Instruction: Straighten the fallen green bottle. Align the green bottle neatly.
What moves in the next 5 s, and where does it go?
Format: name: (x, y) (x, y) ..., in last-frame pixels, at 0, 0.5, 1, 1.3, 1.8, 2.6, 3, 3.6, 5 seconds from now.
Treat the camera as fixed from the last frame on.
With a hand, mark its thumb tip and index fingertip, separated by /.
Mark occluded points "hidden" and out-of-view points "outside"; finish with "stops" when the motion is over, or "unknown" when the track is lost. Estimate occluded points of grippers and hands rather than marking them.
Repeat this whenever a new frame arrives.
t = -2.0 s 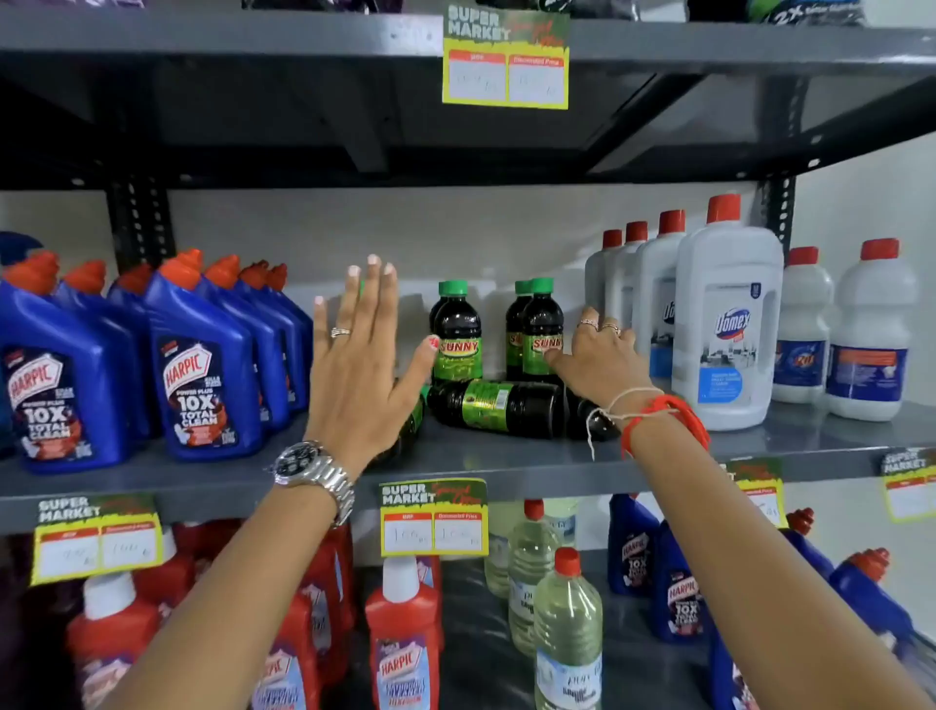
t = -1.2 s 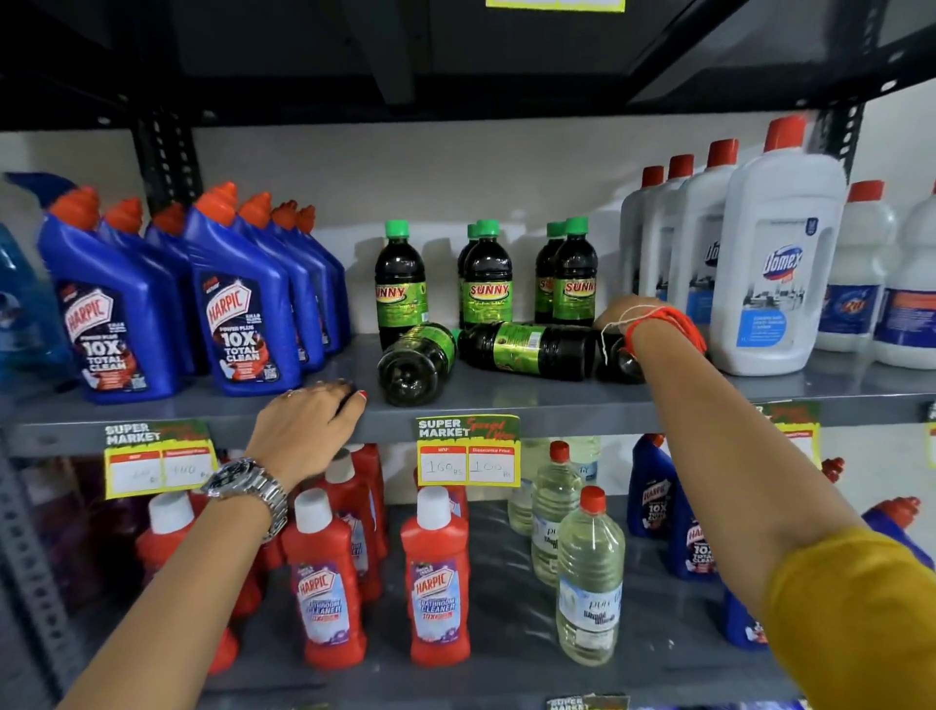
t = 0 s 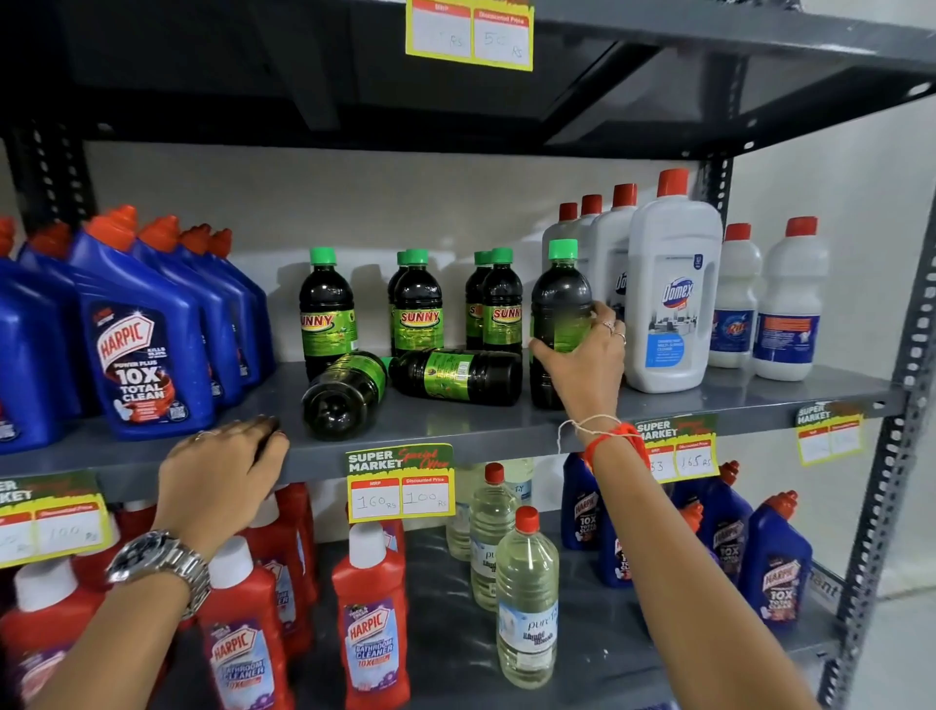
dark Sunny bottle with green cap and label: (455, 376) (455, 376) (455, 376) (455, 376) (455, 376) (455, 376) (455, 376) (442, 369) (439, 335)
right hand: (531, 337)/(595, 302) (544, 340)/(582, 332) (544, 337)/(584, 323) (531, 336)/(605, 317) (530, 327)/(588, 319) (531, 347)/(570, 324) (451, 308)/(475, 265) (437, 396)/(458, 351) (399, 366)/(470, 316)

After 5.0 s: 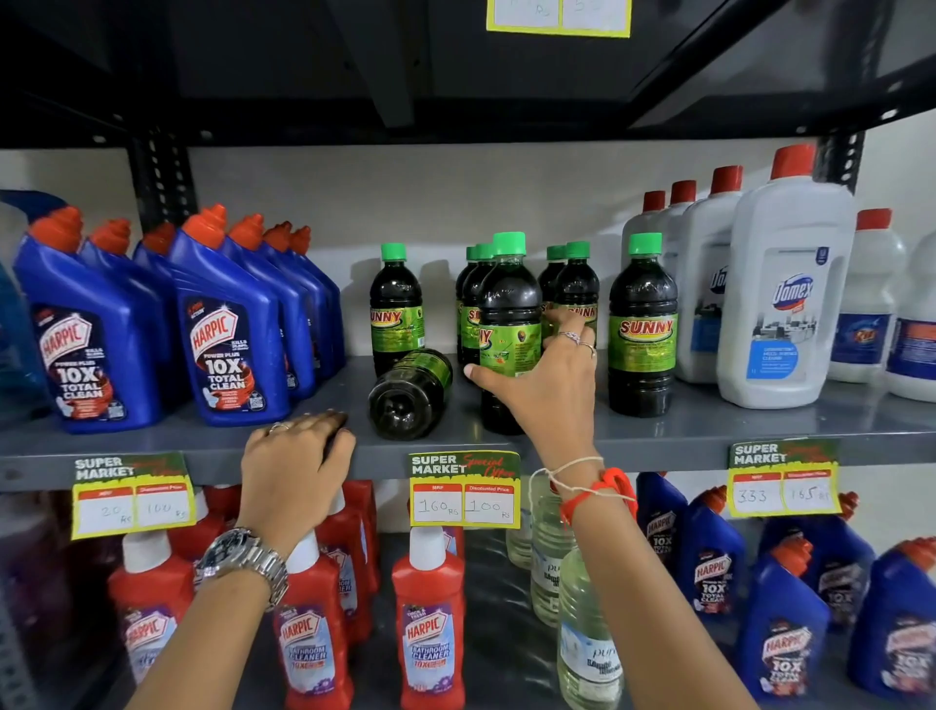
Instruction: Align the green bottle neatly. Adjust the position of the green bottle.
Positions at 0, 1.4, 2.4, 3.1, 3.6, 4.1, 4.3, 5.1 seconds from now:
dark Sunny bottle with green cap and label: (412, 392) (412, 392) (415, 396) (407, 303) (402, 332) stops
left hand: (345, 430)/(341, 427) (346, 429)/(341, 426) (342, 433)/(329, 444) (346, 432)/(328, 431) stops
right hand: (466, 366)/(543, 315) (478, 370)/(542, 331) (385, 373)/(406, 376) (369, 314)/(436, 242) (361, 349)/(437, 280) (381, 361)/(420, 340) (362, 362)/(424, 341) (367, 362)/(423, 343)

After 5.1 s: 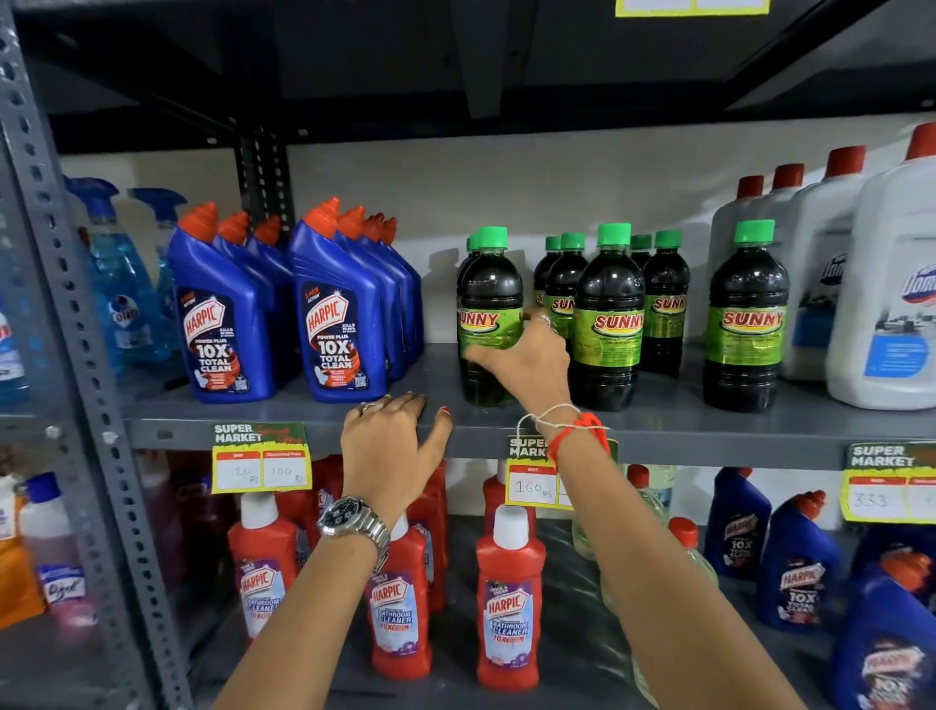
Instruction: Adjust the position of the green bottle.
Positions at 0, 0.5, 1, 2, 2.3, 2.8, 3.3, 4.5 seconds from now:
dark Sunny bottle with green cap and label: (746, 319) (746, 319) (746, 319) (746, 319) (746, 319) (746, 319) (746, 319) (724, 316)
left hand: (444, 411)/(424, 410) (445, 411)/(425, 409) (444, 409)/(424, 409) (509, 392)/(483, 355) (507, 391)/(481, 353) (504, 390)/(482, 353) (508, 402)/(453, 376) (491, 418)/(448, 414)
right hand: (464, 347)/(514, 330) (459, 359)/(509, 332) (481, 356)/(529, 308) (585, 384)/(622, 335) (583, 384)/(620, 339) (582, 382)/(623, 338) (648, 346)/(684, 322) (687, 377)/(744, 341)

